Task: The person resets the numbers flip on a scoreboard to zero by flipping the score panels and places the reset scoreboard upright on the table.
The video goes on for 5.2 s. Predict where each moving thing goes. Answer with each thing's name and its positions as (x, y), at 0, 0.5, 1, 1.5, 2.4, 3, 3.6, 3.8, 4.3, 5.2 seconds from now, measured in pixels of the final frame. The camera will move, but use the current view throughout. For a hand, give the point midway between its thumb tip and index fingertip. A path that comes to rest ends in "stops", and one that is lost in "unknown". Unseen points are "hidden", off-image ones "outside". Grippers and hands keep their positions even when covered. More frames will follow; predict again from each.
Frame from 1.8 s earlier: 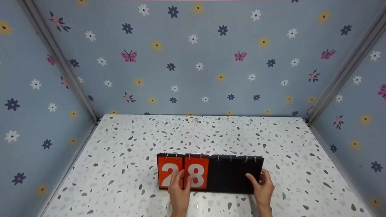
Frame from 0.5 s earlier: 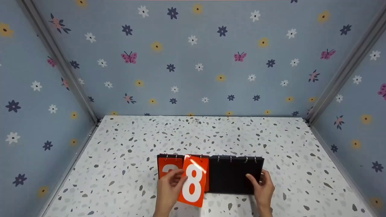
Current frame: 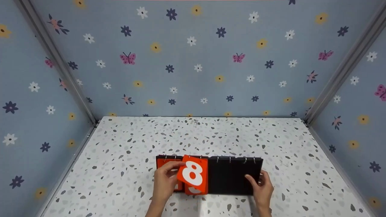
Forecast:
red number 8 card (9 on back): (192, 173) (196, 149) (197, 139) (195, 152) (195, 152) (195, 152) (195, 152) (195, 152) hidden hidden
red number 9 card (0 on back): (195, 190) (195, 190) (195, 190) (195, 190) (195, 190) (196, 176) (196, 183) (197, 180) (194, 161) (197, 139)
left hand: (181, 163) (182, 144) (186, 132) (182, 133) (180, 160) (184, 172) (183, 175) (181, 171) (179, 153) (186, 137)

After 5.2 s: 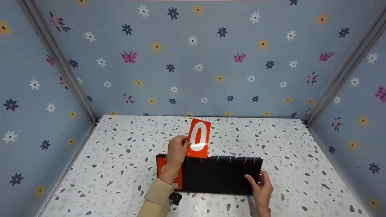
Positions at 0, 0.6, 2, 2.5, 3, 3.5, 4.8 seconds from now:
red number 9 card (0 on back): (198, 138) (195, 148) hidden hidden hidden hidden hidden
red number 2 card (3 on back): (163, 168) (163, 168) (169, 174) (169, 174) (166, 178) (166, 177) (172, 136)
left hand: (186, 137) (184, 136) (158, 167) (159, 168) (155, 171) (151, 166) (161, 135)

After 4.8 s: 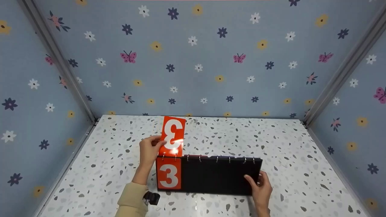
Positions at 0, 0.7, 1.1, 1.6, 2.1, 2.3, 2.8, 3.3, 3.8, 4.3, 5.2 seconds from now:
red number 3 card (4 on back): (169, 174) (169, 174) (169, 174) (168, 174) (169, 175) (168, 175) (167, 182) (163, 177) (162, 161) (168, 141) hidden
left hand: (160, 136) (155, 140) (150, 151) (157, 166) (157, 169) (157, 170) (157, 174) (150, 166) (152, 155) (157, 139) (153, 142)

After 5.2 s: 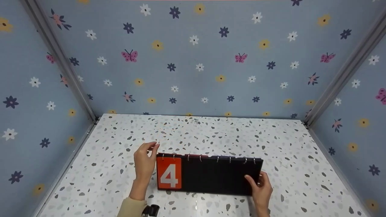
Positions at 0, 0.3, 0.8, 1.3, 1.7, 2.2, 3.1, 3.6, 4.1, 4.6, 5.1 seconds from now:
red number 4 card (5 on back): (169, 174) (169, 174) (169, 174) (169, 173) (169, 174) (166, 179) (163, 168) (168, 144) (171, 134) (169, 136) (168, 137)
left hand: (154, 141) (151, 151) (155, 164) (158, 169) (158, 170) (154, 173) (152, 161) (156, 141) (159, 131) (156, 135) (156, 135)

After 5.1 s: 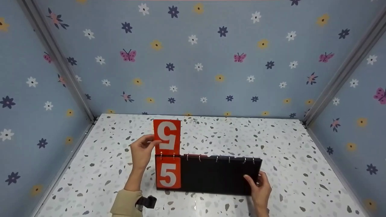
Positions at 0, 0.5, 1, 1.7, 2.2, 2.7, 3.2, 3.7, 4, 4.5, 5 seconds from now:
red number 5 card (6 on back): (168, 173) (168, 173) (168, 173) (168, 174) (168, 174) (167, 179) (165, 183) (162, 179) (163, 166) (168, 145) (172, 136)
left hand: (154, 135) (157, 133) (151, 144) (156, 166) (155, 168) (153, 171) (153, 171) (150, 167) (150, 158) (152, 139) (159, 131)

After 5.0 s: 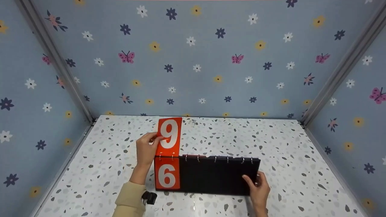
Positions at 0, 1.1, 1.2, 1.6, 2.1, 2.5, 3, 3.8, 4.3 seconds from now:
red number 6 card (7 on back): (167, 174) (167, 174) (167, 174) (168, 174) (167, 174) (167, 175) (164, 181) (159, 172) (164, 146)
left hand: (157, 132) (151, 158) (152, 161) (156, 168) (155, 168) (155, 169) (154, 172) (148, 166) (151, 143)

